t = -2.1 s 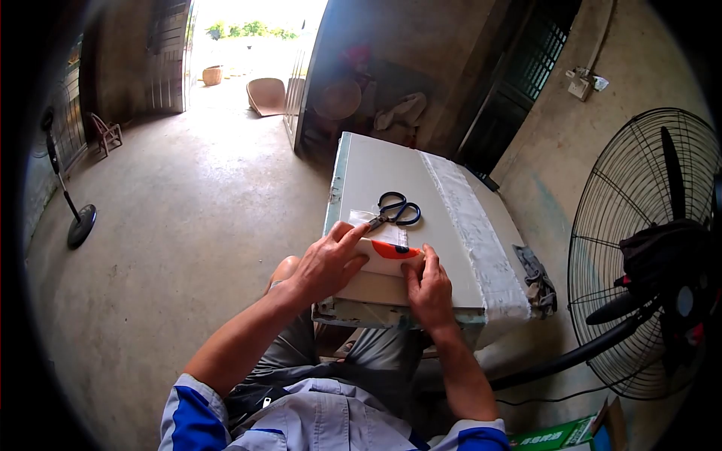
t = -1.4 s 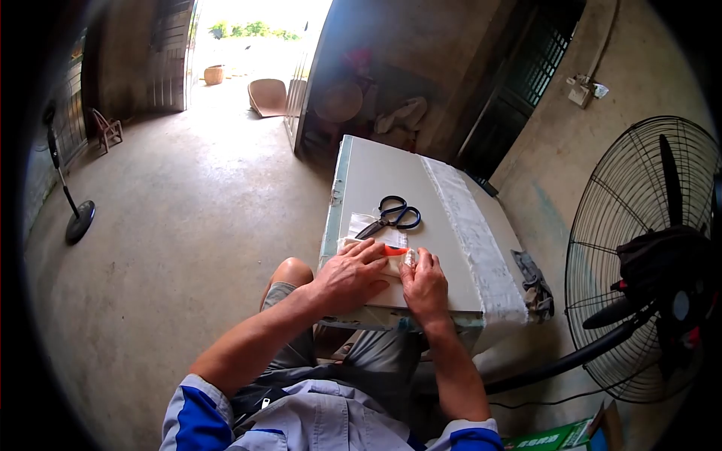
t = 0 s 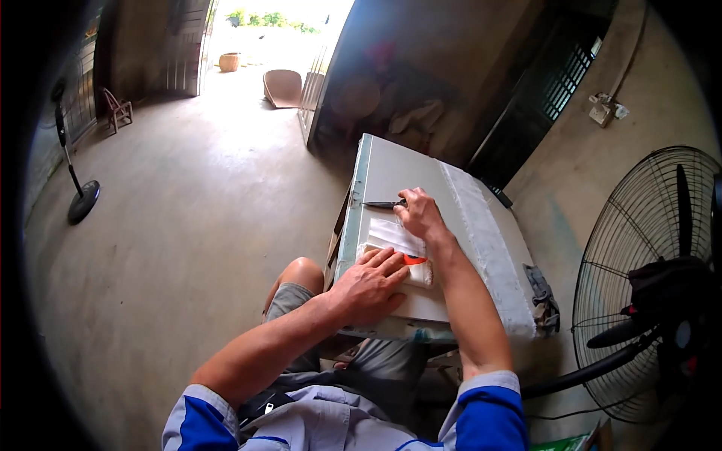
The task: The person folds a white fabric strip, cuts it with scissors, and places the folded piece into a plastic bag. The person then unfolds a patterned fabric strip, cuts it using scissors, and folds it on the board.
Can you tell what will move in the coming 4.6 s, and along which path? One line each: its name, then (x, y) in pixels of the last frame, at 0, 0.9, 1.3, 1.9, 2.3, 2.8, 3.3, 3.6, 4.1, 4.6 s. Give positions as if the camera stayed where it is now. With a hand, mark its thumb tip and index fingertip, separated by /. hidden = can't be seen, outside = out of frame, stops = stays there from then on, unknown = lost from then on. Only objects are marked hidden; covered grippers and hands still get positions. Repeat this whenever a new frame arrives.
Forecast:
white fabric strip with orange print: (397, 257) (404, 284) (401, 290) (405, 271) (402, 269) (406, 269) (404, 272) (405, 297) (418, 344) (421, 360)
left hand: (399, 296)/(407, 267) (388, 312)/(401, 282) (377, 312)/(392, 291) (381, 271)/(388, 243) (380, 266)/(381, 249) (386, 281)/(387, 269) (392, 294)/(396, 269) (392, 323)/(401, 290) (391, 356)/(399, 342) (400, 367)/(406, 363)
right hand: (395, 209)/(399, 197) (412, 323)/(422, 288) (422, 320)/(429, 292) (429, 279)/(446, 259) (425, 272)/(438, 257) (419, 277)/(423, 268) (398, 298)/(412, 267) (406, 326)/(421, 291) (436, 349)/(449, 323) (451, 361)/(443, 331)

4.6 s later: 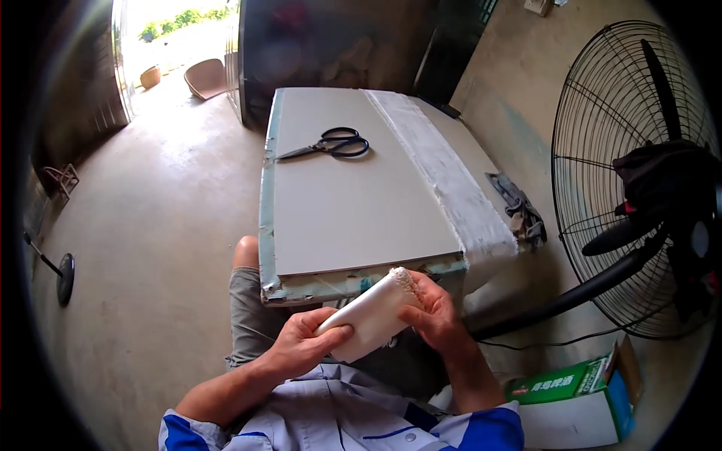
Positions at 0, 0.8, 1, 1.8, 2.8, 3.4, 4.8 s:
white fabric strip with orange print: (370, 316) (484, 351) (508, 406) hidden hidden hidden hidden
left hand: (346, 329)/(357, 322) (383, 361)/(391, 353) (354, 347)/(357, 340) (344, 339)/(343, 332) (340, 340)/(340, 332) (339, 345)/(341, 335) (351, 343)/(352, 335)
right hand: (403, 311)/(392, 273) (479, 370)/(477, 349) (505, 425)/(495, 411) outside (445, 428)/(444, 425) outside (473, 293)/(482, 288)

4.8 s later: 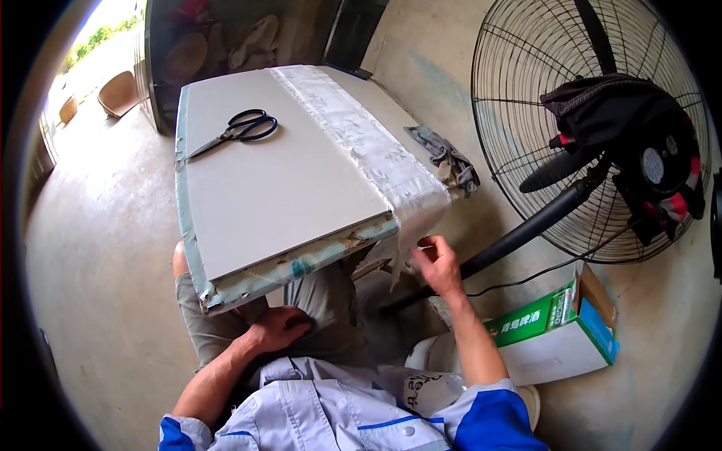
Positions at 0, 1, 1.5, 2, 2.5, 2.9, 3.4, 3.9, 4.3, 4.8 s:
white floral fabric strip: (359, 133) (367, 152) (370, 155) (371, 154) (361, 178) (362, 191) (370, 186) (304, 199) (275, 197) (280, 193)
pale white floral fabric strip: hidden hidden hidden hidden (424, 183) (424, 183) (424, 183) (424, 183) (424, 183) (395, 171)
left hand: (306, 329)/(305, 321) (380, 291)/(367, 265) (389, 276)/(385, 265) (400, 273)/(389, 277) (385, 280)/(391, 278) (385, 286)/(392, 281) (367, 304)/(359, 283) (283, 277)/(296, 272) (227, 257)/(239, 246) (230, 261)/(240, 249)
right hand: (413, 249)/(421, 243) (443, 264)/(447, 269) (453, 267)/(460, 275) (460, 265)/(464, 268) (388, 333)/(387, 316) (425, 280)/(404, 264) (434, 277)/(423, 256) (301, 378)/(281, 334) (396, 254)/(418, 226) (432, 230)/(433, 233)

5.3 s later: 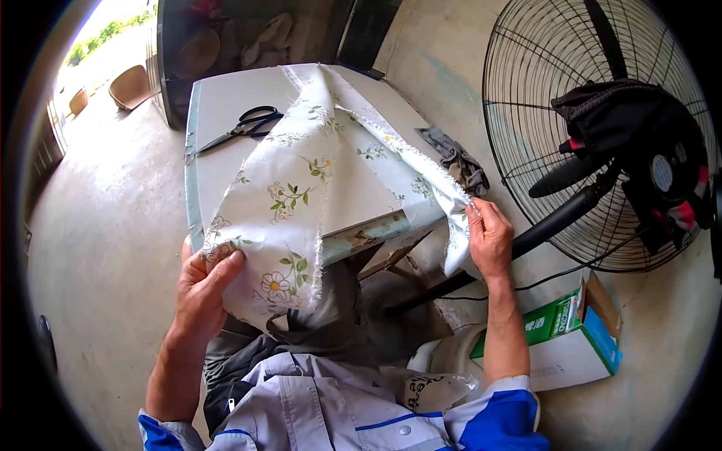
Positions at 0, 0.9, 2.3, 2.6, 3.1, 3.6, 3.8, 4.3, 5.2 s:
black-handled scissors: (243, 129) (243, 129) (243, 129) (243, 129) (258, 126) (298, 134) (316, 117) (227, 86) (226, 92)
white floral fabric strip: (288, 192) (291, 181) (232, 118) (216, 121) (224, 128) (221, 130) (221, 132) (232, 139) (241, 154)
pale white floral fabric strip: (408, 163) (367, 128) stops
left hand: (233, 259)/(243, 245) (272, 287)/(295, 276) (222, 190)/(232, 187) (228, 205)/(243, 194) (231, 199)/(245, 194) (231, 200)/(241, 191) (232, 202)/(238, 192) (245, 216)/(252, 213) (236, 260)/(216, 206)
right hand: (469, 209)/(471, 201) (335, 163)/(332, 149) (245, 63)/(248, 61) (272, 86)/(275, 80) (280, 128)/(277, 121) (330, 148)/(335, 141) (349, 139)/(354, 132) (249, 98)/(256, 92) (266, 204)/(252, 188)

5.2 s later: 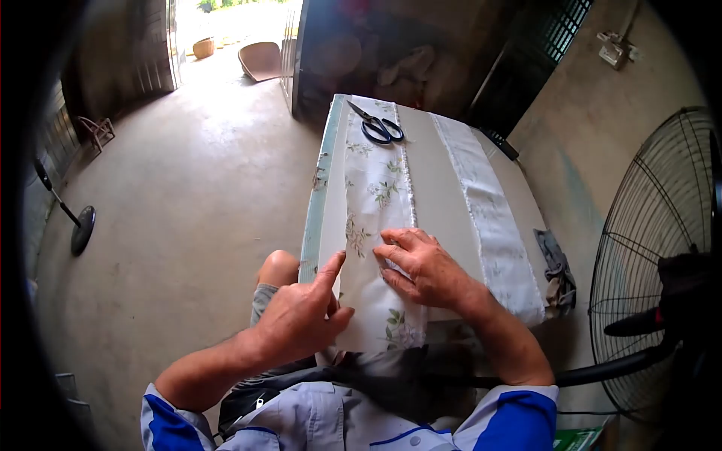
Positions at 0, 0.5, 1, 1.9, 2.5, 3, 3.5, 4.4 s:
white floral fabric strip: (380, 214) (374, 234) (376, 238) (376, 241) (376, 235) (376, 232) (374, 232) (381, 234)
left hand: (341, 314)/(339, 255) (347, 362)/(371, 305) (347, 351)/(363, 314) (338, 330)/(352, 320) (342, 309)/(339, 279) (342, 308)/(342, 274) (348, 314)/(346, 309) (345, 332)/(344, 321)
right hand: (387, 272)/(379, 250) (389, 336)/(383, 307) (412, 349)/(410, 327) (427, 326)/(421, 313) (422, 305)/(436, 280) (418, 306)/(439, 281) (410, 319)/(430, 295) (389, 351)/(413, 315)

